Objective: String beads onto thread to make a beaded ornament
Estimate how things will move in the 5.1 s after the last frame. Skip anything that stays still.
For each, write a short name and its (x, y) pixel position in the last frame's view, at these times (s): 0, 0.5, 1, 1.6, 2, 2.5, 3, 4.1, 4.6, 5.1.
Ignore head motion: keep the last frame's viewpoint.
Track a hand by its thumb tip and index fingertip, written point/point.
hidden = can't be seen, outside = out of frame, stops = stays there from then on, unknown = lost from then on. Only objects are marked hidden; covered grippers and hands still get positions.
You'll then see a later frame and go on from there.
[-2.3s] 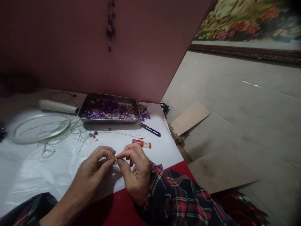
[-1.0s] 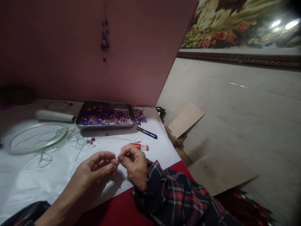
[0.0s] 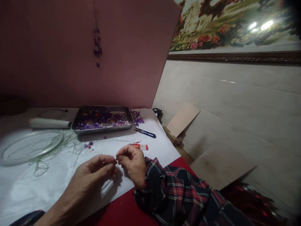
small clear bead cluster on thread: (116, 163) (111, 164) (111, 163) (110, 163) (111, 163) (111, 164) (111, 166) (111, 164) (110, 165) (112, 167)
left hand: (118, 163)/(115, 163) (118, 166)/(111, 156) (113, 164)/(108, 156) (113, 164)/(108, 156) (115, 164)/(109, 157) (114, 165)/(109, 158) (117, 166)/(111, 161) (116, 165)/(109, 159) (116, 167)/(110, 161) (117, 168)/(110, 162)
right hand: (115, 157)/(118, 157) (115, 162)/(119, 159) (109, 164)/(115, 164) (110, 165)/(115, 169) (113, 168)/(116, 171) (112, 167)/(115, 171) (111, 166)/(117, 167) (118, 160)/(116, 162) (117, 154)/(116, 169) (115, 166)/(116, 172)

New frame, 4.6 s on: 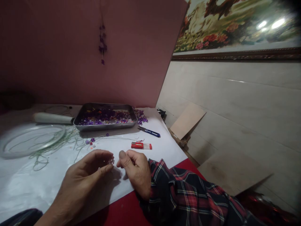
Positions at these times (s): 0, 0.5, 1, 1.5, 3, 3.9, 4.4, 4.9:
small clear bead cluster on thread: (111, 161) (113, 164) (113, 164) (113, 165) hidden (115, 171) (115, 169) (115, 167)
left hand: (117, 164)/(111, 158) (119, 165)/(111, 158) (116, 164)/(110, 157) (116, 166)/(113, 159) (115, 161)/(114, 166) (120, 167)/(116, 164) (119, 167)/(113, 166) (119, 167)/(113, 166)
right hand: (119, 151)/(118, 167) (116, 163)/(117, 170) (114, 169)/(119, 173) (114, 168)/(118, 173) (111, 167)/(112, 167) (120, 160)/(122, 163) (116, 163)/(117, 165) (118, 161)/(119, 164)

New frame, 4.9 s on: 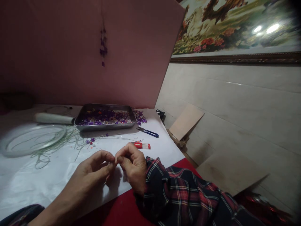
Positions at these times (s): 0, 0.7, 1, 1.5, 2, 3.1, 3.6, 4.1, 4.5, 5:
small clear bead cluster on thread: (114, 164) (111, 161) stops
left hand: (119, 165)/(113, 164) (118, 161)/(110, 153) (119, 161)/(112, 157) (119, 162)/(113, 159) (116, 161)/(110, 154) (114, 161)/(110, 156) (114, 161)/(110, 157) (115, 162)/(111, 159) (115, 162)/(112, 158) (114, 161)/(110, 157)
right hand: (117, 159)/(118, 162) (116, 156)/(117, 156) (115, 159)/(115, 160) (114, 159)/(115, 161) (115, 159)/(119, 167) (117, 166)/(119, 172) stops

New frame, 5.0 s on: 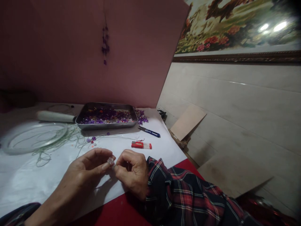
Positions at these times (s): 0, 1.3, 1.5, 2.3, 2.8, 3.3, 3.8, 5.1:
right hand: (117, 168)/(119, 173) (116, 170)/(117, 175) (116, 169)/(117, 174) (116, 168)/(118, 174) (117, 168)/(119, 173) (116, 164)/(119, 170) (116, 164)/(119, 170) (117, 159)/(116, 162)

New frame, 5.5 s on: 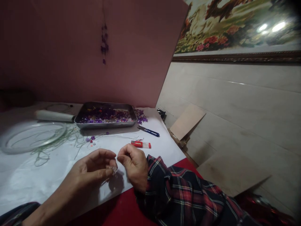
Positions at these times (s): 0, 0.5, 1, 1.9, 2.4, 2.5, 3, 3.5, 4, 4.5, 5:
small clear bead cluster on thread: (114, 170) (113, 169) (112, 169) (110, 163) (113, 165) (113, 164) (110, 160) (107, 155) (109, 155) (111, 161) (112, 159)
left hand: (117, 166)/(115, 157) (114, 166)/(112, 155) (115, 163)/(113, 154) (113, 160)/(111, 154) unknown
right hand: (118, 156)/(120, 161) (111, 161)/(115, 166) (124, 145)/(119, 151) (112, 163)/(114, 163) (113, 163)/(113, 163) (112, 162)/(114, 163) (117, 160)/(115, 160) (116, 159)/(114, 162) (116, 156)/(113, 155) (117, 151)/(119, 156) (118, 156)/(119, 158)

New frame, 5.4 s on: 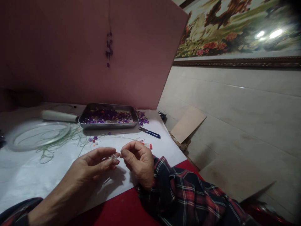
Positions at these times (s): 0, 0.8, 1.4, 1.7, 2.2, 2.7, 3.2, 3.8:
small clear bead cluster on thread: (114, 158) (113, 158) (114, 160) (114, 159) (115, 160) (114, 164) hidden hidden
left hand: (117, 159)/(115, 153) (115, 160)/(112, 153) (117, 161)/(116, 156) (117, 161)/(115, 157) (117, 162)/(114, 157) (120, 166)/(115, 160) (122, 168)/(117, 167) (122, 166)/(118, 167)
right hand: (121, 150)/(123, 154) (119, 160)/(122, 166) (118, 160)/(121, 166) (117, 158)/(119, 162) (116, 160)/(115, 160) (117, 164)/(110, 166) (120, 164)/(116, 168) (117, 163)/(115, 167)

